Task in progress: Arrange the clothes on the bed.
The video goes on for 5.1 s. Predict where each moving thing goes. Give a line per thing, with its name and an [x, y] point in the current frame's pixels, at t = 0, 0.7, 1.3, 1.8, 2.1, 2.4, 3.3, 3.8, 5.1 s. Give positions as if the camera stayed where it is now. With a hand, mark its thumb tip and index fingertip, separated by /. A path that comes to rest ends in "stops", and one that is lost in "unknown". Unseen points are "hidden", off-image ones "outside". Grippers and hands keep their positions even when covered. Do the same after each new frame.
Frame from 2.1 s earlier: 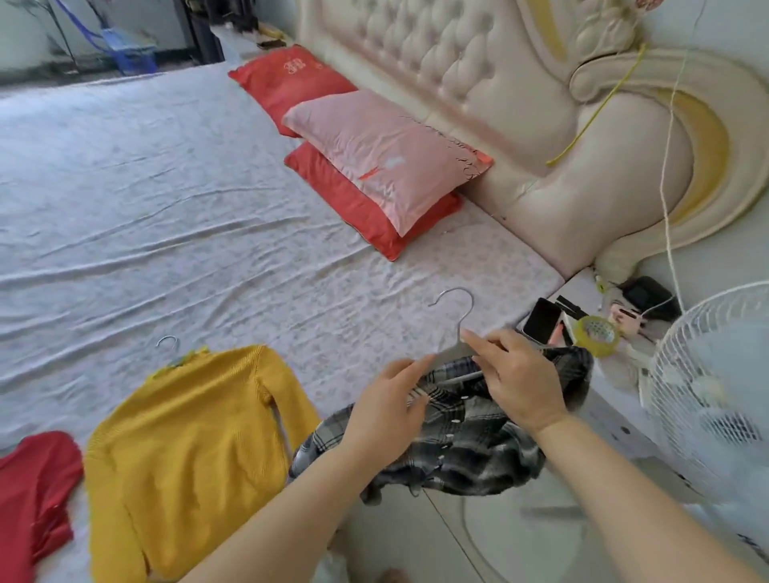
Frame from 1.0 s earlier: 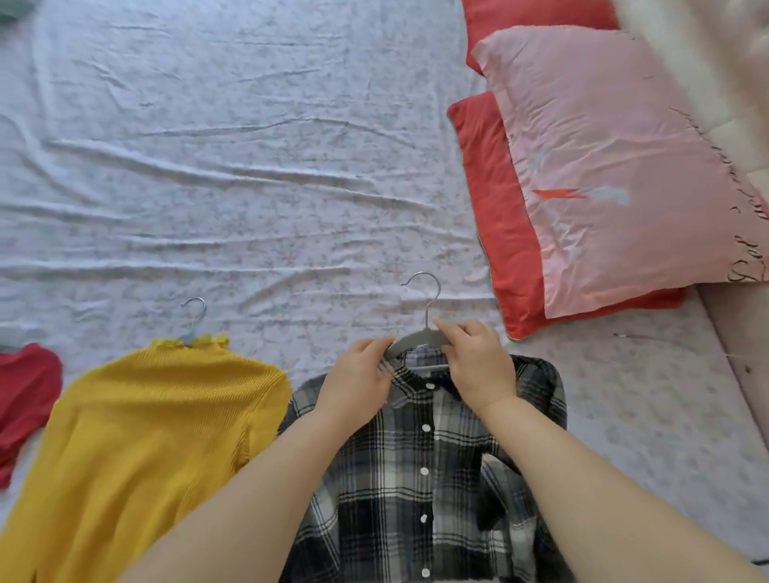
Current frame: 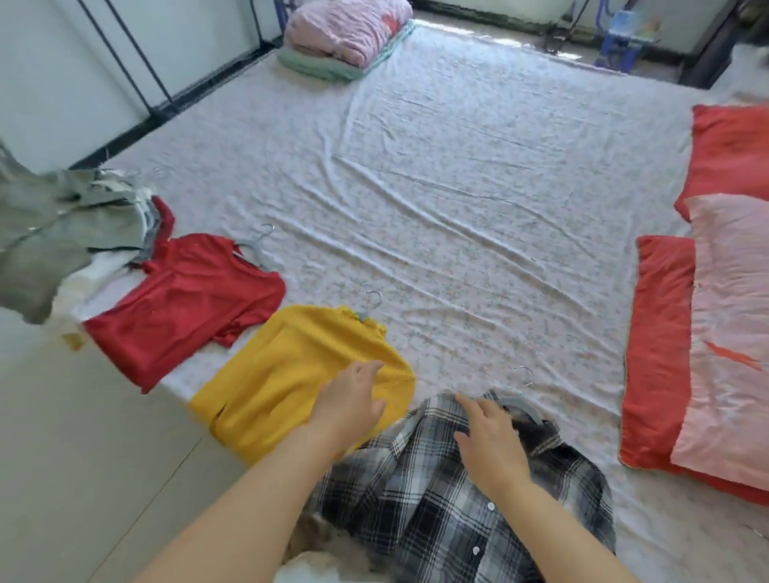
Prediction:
olive green buttoned shirt on hanger: [54, 234] [54, 234] [54, 234] [54, 234] [54, 234] [54, 234] [86, 254] [12, 210] outside
left hand: [386, 392]/[381, 353] [10, 427]/[17, 391] outside outside outside outside [19, 170]/[33, 161] outside/[0, 124] outside
right hand: [456, 423]/[458, 386] [123, 402]/[131, 363] outside outside outside outside/[21, 181] [108, 184]/[117, 186] [20, 158]/[19, 147] outside

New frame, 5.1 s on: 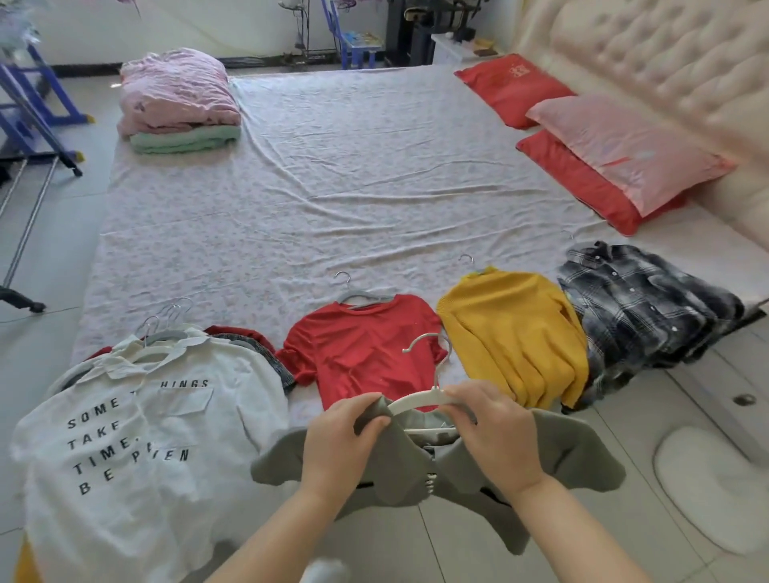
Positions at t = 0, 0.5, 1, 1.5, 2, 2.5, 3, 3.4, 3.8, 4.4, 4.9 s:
olive green buttoned shirt on hanger: [430, 469] [405, 393] [389, 378] [375, 359] stops
white shirt with black lettering on hanger: [144, 445] [144, 445] [144, 445] [144, 445] [144, 445] [144, 445] [144, 445] [160, 432] [115, 412] [87, 409] [262, 572]
left hand: [386, 417]/[386, 397] [362, 303]/[359, 290] [336, 282]/[329, 273] [322, 303]/[314, 294] [250, 336]/[239, 326] [91, 402]/[92, 382] [49, 394]/[53, 377] [64, 400]/[67, 384] [42, 371]/[37, 350] [56, 362]/[64, 343] [234, 492]/[257, 465]
right hand: [440, 401]/[450, 389] [403, 294]/[404, 280] [370, 266]/[371, 260] [366, 306]/[363, 299] [322, 313]/[315, 305] [203, 366]/[202, 354] [143, 356]/[146, 355] [154, 354]/[156, 346] [137, 349]/[116, 338] [110, 355]/[98, 332] [334, 512]/[328, 483]

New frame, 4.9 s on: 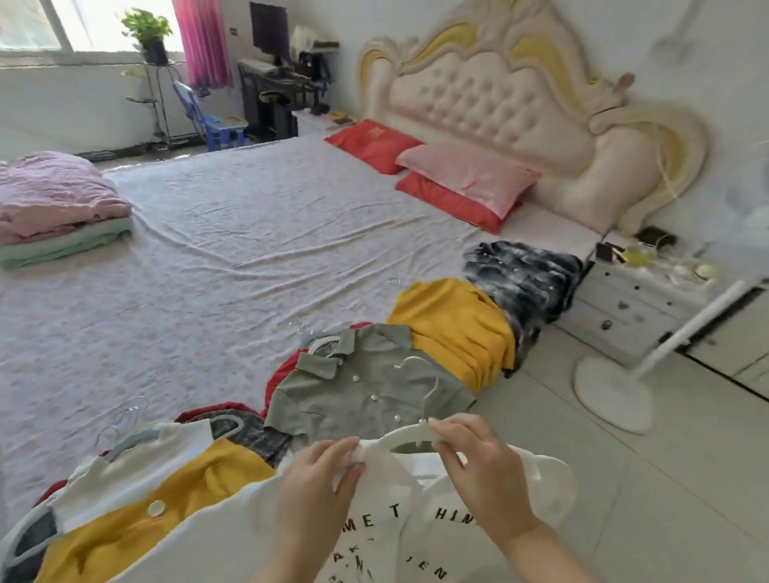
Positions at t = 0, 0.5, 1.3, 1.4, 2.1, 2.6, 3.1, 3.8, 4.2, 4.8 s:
white shirt with black lettering on hanger: [396, 523] [622, 490] [597, 329] [593, 315] [589, 244] [561, 234] [527, 248] [521, 253] stops
left hand: [360, 462]/[358, 447] [595, 421]/[595, 403] [580, 285]/[576, 272] [575, 274]/[571, 260] [574, 225]/[567, 217] [546, 210]/[539, 203] [498, 225]/[489, 222] [502, 226]/[489, 224] [514, 243]/[499, 243] [568, 386]/[548, 396]
right hand: [435, 444]/[430, 418] [670, 400]/[657, 386] [620, 267]/[613, 260] [614, 257]/[608, 249] [595, 204]/[589, 202] [557, 198]/[553, 191] [505, 214]/[498, 211] [514, 227]/[502, 225] [514, 234]/[499, 232] [520, 330]/[500, 333]

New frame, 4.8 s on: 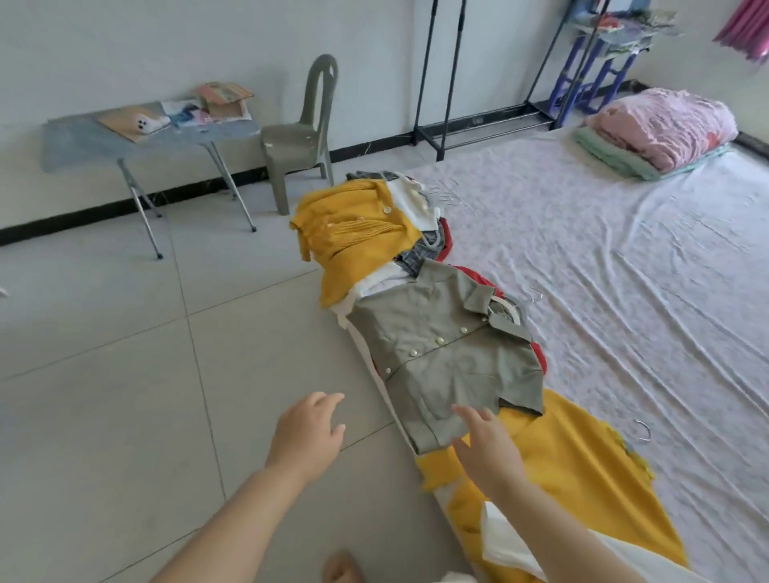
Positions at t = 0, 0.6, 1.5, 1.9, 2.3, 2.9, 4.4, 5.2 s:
yellow and white buttoned cardigan on hanger: [354, 228] [354, 228] [354, 228] [354, 228] [370, 246] [371, 215] [370, 436] [527, 490]
left hand: [343, 414]/[342, 382] [242, 276]/[242, 259] [303, 140]/[313, 135] [361, 141]/[370, 139] [383, 163]/[392, 161] [394, 142]/[404, 140] [399, 349]/[424, 349] [629, 421]/[657, 422]
right hand: [454, 430]/[451, 397] [344, 283]/[342, 267] [356, 182]/[368, 176] [403, 181]/[412, 180] [432, 196]/[433, 201] [408, 179]/[411, 171] [413, 420]/[448, 403] [686, 484]/[702, 465]

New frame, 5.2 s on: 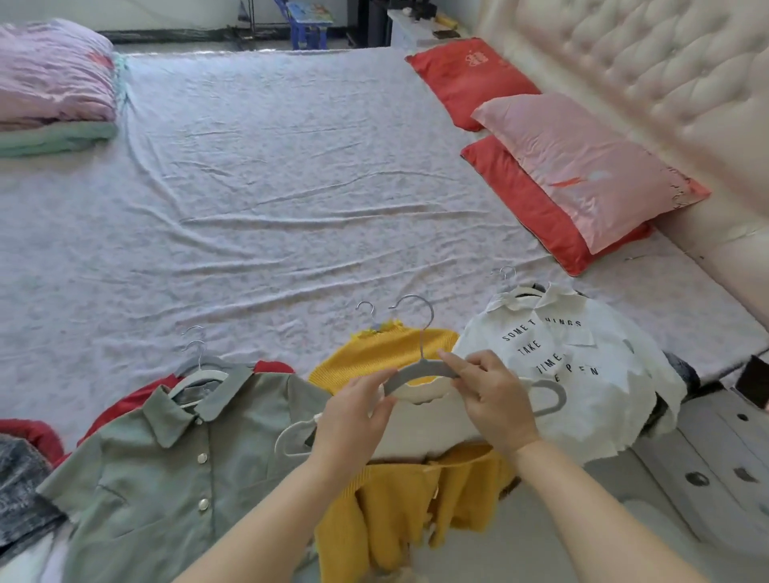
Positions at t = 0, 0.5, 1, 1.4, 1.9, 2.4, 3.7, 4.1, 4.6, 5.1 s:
yellow and white buttoned cardigan on hanger: [415, 481] [398, 424] [407, 425] stops
dark grey marled top on hanger: [22, 493] [22, 493] [22, 493] [22, 493] [22, 493] [22, 493] outside outside outside outside
left hand: [393, 392]/[398, 364] [349, 356]/[339, 336] [264, 401]/[249, 384] [43, 572]/[32, 536] outside outside outside outside outside outside
right hand: [454, 375]/[439, 348] [394, 335]/[390, 313] [325, 389]/[318, 366] [161, 503]/[158, 468] outside outside outside outside outside unknown

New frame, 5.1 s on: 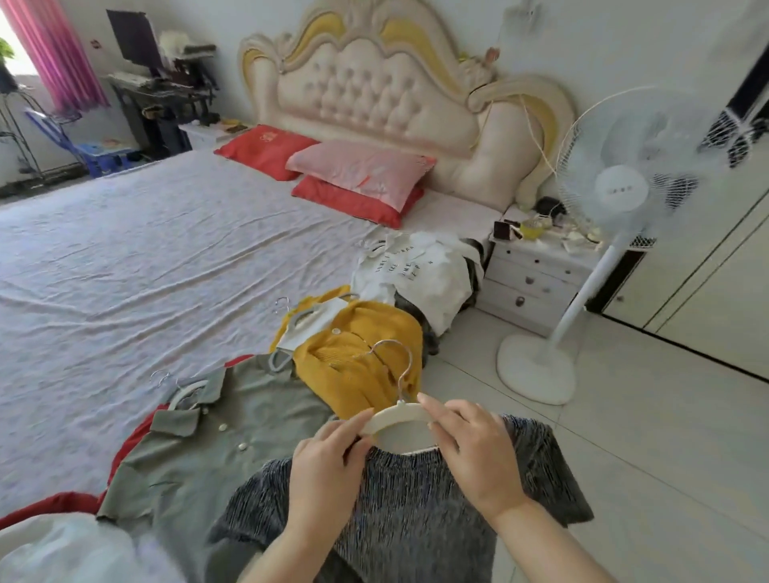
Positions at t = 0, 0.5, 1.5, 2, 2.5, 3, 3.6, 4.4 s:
dark grey marled top on hanger: [402, 505] [438, 412] [283, 455] [261, 451] [221, 431] stops
plain white collared shirt on hanger: [66, 553] [66, 553] [66, 553] [66, 553] [66, 553] [66, 553] [66, 553] outside
left hand: [371, 439]/[375, 411] [412, 345]/[419, 324] [202, 394]/[189, 377] [133, 391]/[122, 374] [89, 448]/[76, 443] outside outside outside
right hand: [434, 422]/[423, 392] [460, 328]/[451, 310] [252, 366]/[228, 356] [183, 356]/[164, 349] [169, 404]/[164, 401] [38, 479]/[28, 476] outside outside

